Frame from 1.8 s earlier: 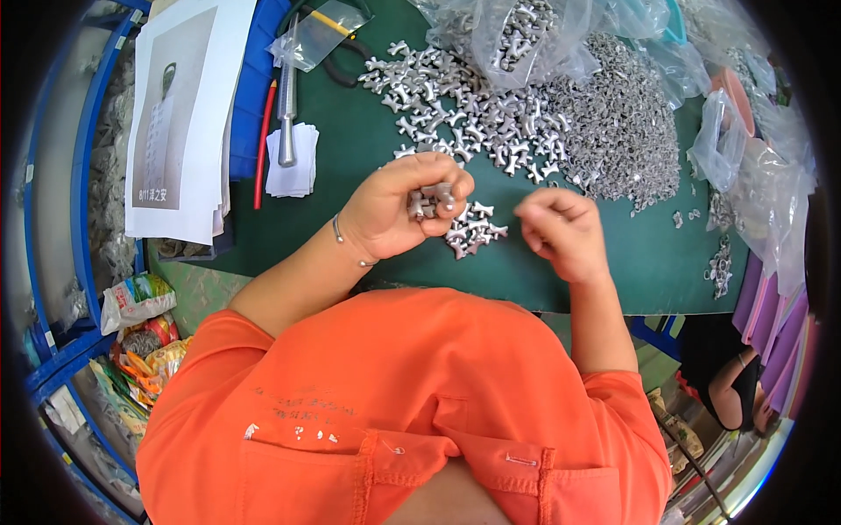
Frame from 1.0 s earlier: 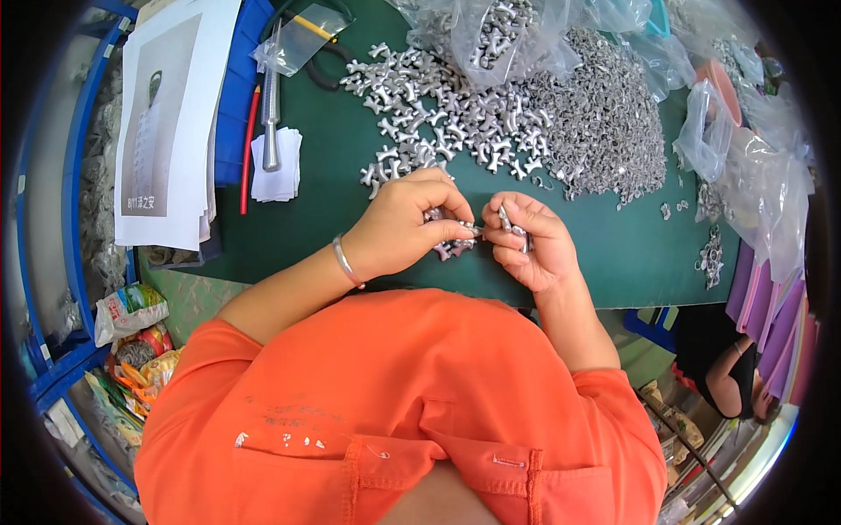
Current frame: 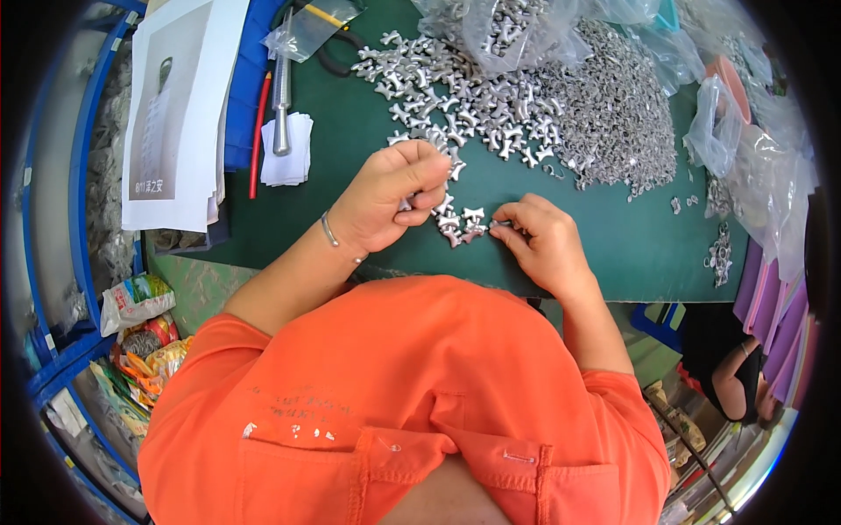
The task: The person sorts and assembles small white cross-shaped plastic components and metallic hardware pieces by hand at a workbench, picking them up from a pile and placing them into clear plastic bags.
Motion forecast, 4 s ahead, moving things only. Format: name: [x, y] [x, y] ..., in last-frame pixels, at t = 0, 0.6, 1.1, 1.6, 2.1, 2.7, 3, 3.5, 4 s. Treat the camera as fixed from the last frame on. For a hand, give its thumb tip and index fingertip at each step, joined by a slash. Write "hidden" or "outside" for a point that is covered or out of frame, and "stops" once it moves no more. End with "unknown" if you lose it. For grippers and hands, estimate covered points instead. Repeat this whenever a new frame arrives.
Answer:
handful of silver bone-shaped pieces: [407, 202] [438, 213] [419, 216] [402, 227] [405, 218] [453, 244] [421, 219] [393, 202] hidden
handful of silver bone-shaped pieces: [515, 228] [489, 214] [488, 221] [512, 223] [525, 238] [548, 233] [522, 208] [510, 209] [531, 225]
left hand: [438, 166]/[446, 169] [449, 222]/[445, 206] [441, 227]/[440, 215] [435, 198]/[449, 196] [418, 187]/[435, 195] [452, 249]/[453, 240] [446, 231]/[448, 222] [421, 182]/[424, 194] [446, 230]/[454, 217]
right hand: [501, 229]/[502, 217] [475, 217]/[480, 206] [487, 225]/[489, 216] [493, 221]/[497, 217] [500, 244]/[496, 234] [556, 206]/[536, 214] [502, 211]/[508, 194] [506, 213]/[514, 196] [507, 232]/[509, 221]

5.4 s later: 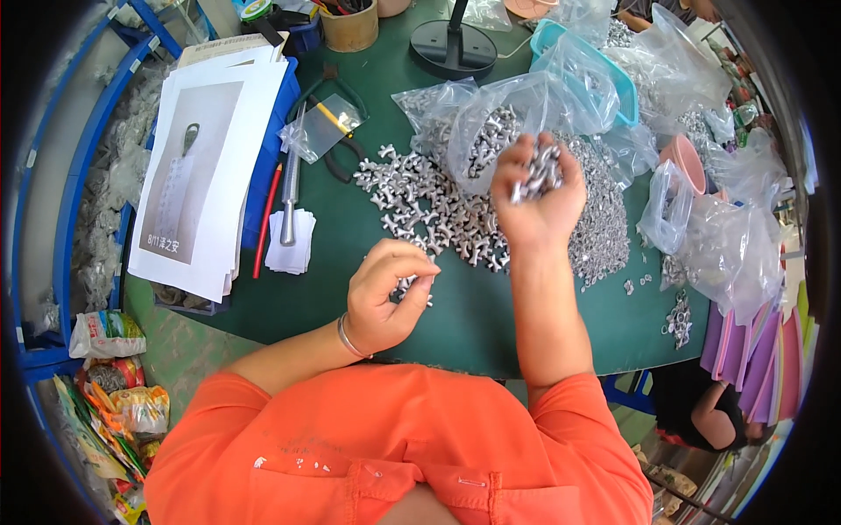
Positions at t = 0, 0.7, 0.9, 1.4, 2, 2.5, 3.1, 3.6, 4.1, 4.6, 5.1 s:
handful of silver bone-shaped pieces: hidden hidden hidden hidden [409, 269] [425, 270] [385, 273] [409, 266] [374, 263] [364, 220] [329, 244]
handful of silver bone-shaped pieces: hidden hidden hidden hidden [452, 264] [472, 285] [478, 272] [482, 261] [482, 257] [482, 252] [483, 246]
left hand: [424, 273]/[430, 267] [365, 230]/[367, 219] [367, 220]/[370, 201] [409, 235]/[414, 207] [406, 276]/[407, 263] [411, 271]/[421, 259] [381, 256]/[388, 247] [411, 272]/[414, 255] [402, 262]/[404, 253] [379, 224]/[371, 215] [343, 212]/[342, 225]
right hand: [560, 147]/[547, 138] [517, 181]/[521, 167] [541, 142]/[548, 140] [432, 314]/[419, 276] [449, 271]/[454, 263] [478, 279]/[467, 264] [460, 265]/[457, 258] [472, 251]/[470, 250] [452, 252]/[452, 245] [417, 239]/[418, 221] [478, 204]/[470, 208]

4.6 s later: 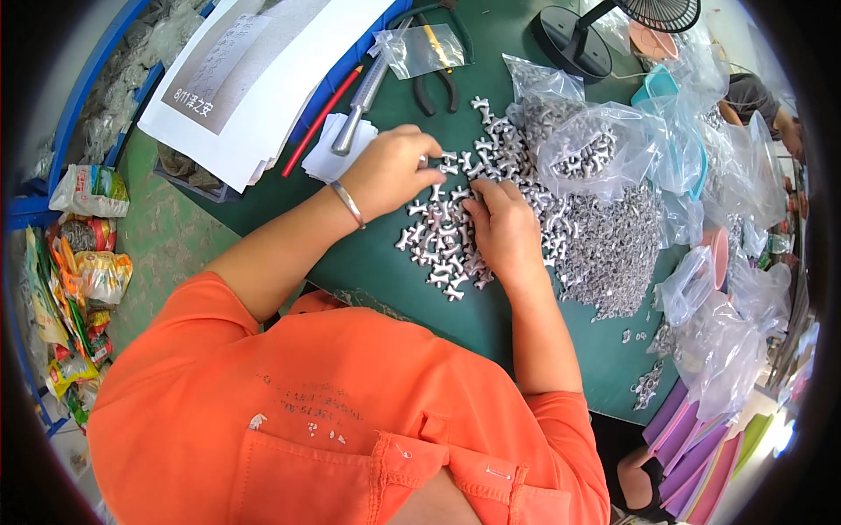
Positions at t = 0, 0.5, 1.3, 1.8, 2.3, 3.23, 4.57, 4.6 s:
handful of silver bone-shaped pieces: [426, 161] [388, 172] [409, 207] [421, 229] [437, 232] [405, 176] [420, 229] [420, 229]
handful of silver bone-shaped pieces: [537, 247] [542, 242] [523, 248] [511, 252] [517, 278] hidden hidden hidden
left hand: [440, 173]/[435, 159] [418, 145]/[411, 158] [448, 190]/[458, 176] [455, 198]/[461, 202] [453, 204]/[459, 213] [440, 192]/[439, 185] [448, 193]/[452, 211] [447, 195]/[452, 210]
right hand: [470, 204]/[479, 187] [556, 201]/[547, 200] [502, 233]/[502, 221] [503, 257]/[503, 238] [531, 248]/[515, 247] [488, 217]/[494, 209] [495, 211]/[488, 211] [490, 211]/[485, 206]

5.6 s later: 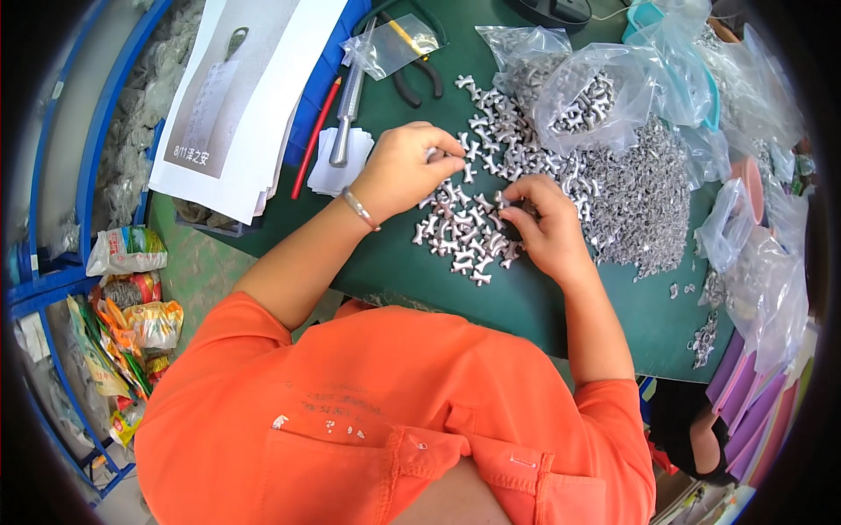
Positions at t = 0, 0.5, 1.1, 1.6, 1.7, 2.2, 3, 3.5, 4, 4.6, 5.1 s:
handful of silver bone-shaped pieces: [435, 155] [448, 174] [417, 186] [435, 185] [443, 187] [379, 187] [439, 172] [421, 167] hidden hidden hidden
handful of silver bone-shaped pieces: hidden [542, 235] [533, 232] [526, 229] [534, 226] hidden hidden [527, 236] [562, 193] [601, 142] hidden
left hand: [461, 164]/[458, 154] [479, 181]/[480, 179] [416, 155]/[430, 165] [447, 196]/[441, 178] [453, 200]/[448, 183] [391, 161]/[399, 159] [445, 183]/[447, 167] [445, 179]/[441, 166] [559, 216]/[544, 215] [473, 158]/[472, 123] [422, 214]/[418, 174]
right hand: [508, 208]/[510, 197] [551, 205]/[526, 191] [500, 206]/[498, 196] [520, 198]/[514, 197] [531, 188]/[520, 191] [471, 202]/[476, 190] [481, 224]/[479, 211] [522, 205]/[506, 205] [535, 180]/[518, 167] [629, 120]/[617, 113] [631, 133]/[622, 108]

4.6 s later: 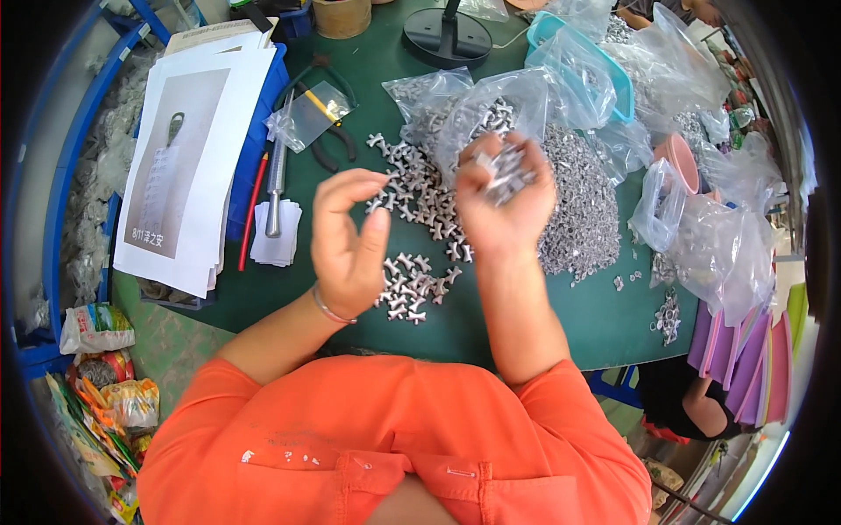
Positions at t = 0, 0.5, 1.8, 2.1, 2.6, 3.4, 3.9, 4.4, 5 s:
handful of silver bone-shaped pieces: hidden hidden [421, 290] [420, 292] [411, 276] [405, 255] [401, 243] [411, 236] [369, 216]
handful of silver bone-shaped pieces: hidden hidden [448, 287] [446, 286] [440, 296] [471, 278] [458, 269] [445, 260] [461, 242]
left hand: [381, 215]/[374, 185] [356, 269]/[346, 233] [402, 283]/[408, 273] [408, 283]/[412, 282] [407, 282]/[408, 274] [360, 250]/[364, 236] [409, 251]/[409, 236] [399, 231]/[405, 226] [394, 224]/[398, 209]
right hand: [529, 144]/[515, 142] [532, 156]/[519, 135] [460, 286]/[446, 268] [459, 283]/[441, 273] [452, 292]/[442, 281] [483, 279]/[477, 260] [429, 260]/[433, 245] [449, 256]/[441, 242] [471, 233]/[458, 230]

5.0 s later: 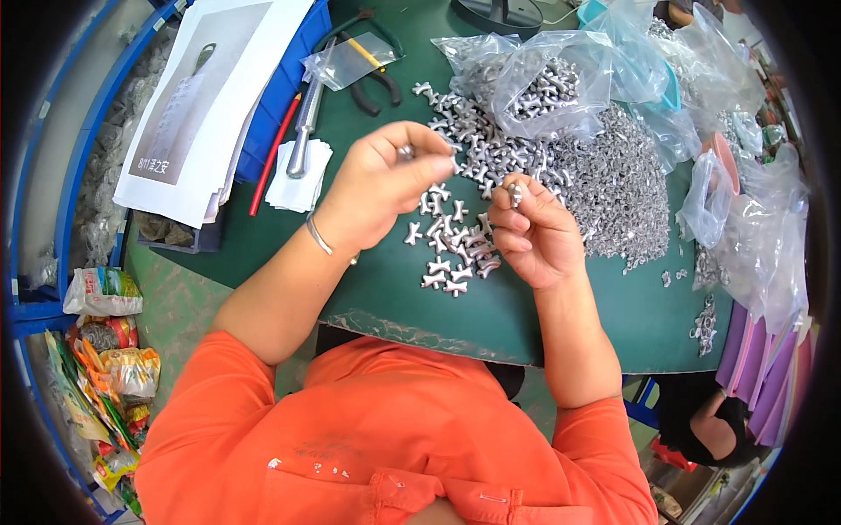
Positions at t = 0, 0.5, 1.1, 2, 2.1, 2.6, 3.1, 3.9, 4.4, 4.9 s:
handful of silver bone-shaped pieces: [410, 154] [395, 154] [429, 188] [381, 143] [374, 137] [422, 194] [400, 187] [426, 188] [421, 184] [431, 210]
handful of silver bone-shaped pieces: [515, 196] [503, 203] [488, 210] [486, 209] [486, 209] [485, 208] [493, 215] [508, 228] [517, 219] hidden
left hand: [439, 165]/[445, 149] [412, 124]/[416, 124] [447, 206]/[440, 191] [406, 105]/[409, 126] [370, 85]/[372, 120] [430, 212]/[426, 189] [434, 153]/[437, 162] [464, 205]/[462, 196] [459, 203]/[458, 188] [452, 230]/[452, 216]
right hand: [527, 186]/[513, 181] [476, 199]/[477, 188] [491, 189]/[478, 195] [480, 179]/[472, 174] [460, 182]/[455, 171] [488, 194]/[473, 193] [527, 196]/[515, 200] [507, 204]/[489, 210] [518, 195]/[501, 203] [470, 257]/[478, 237]

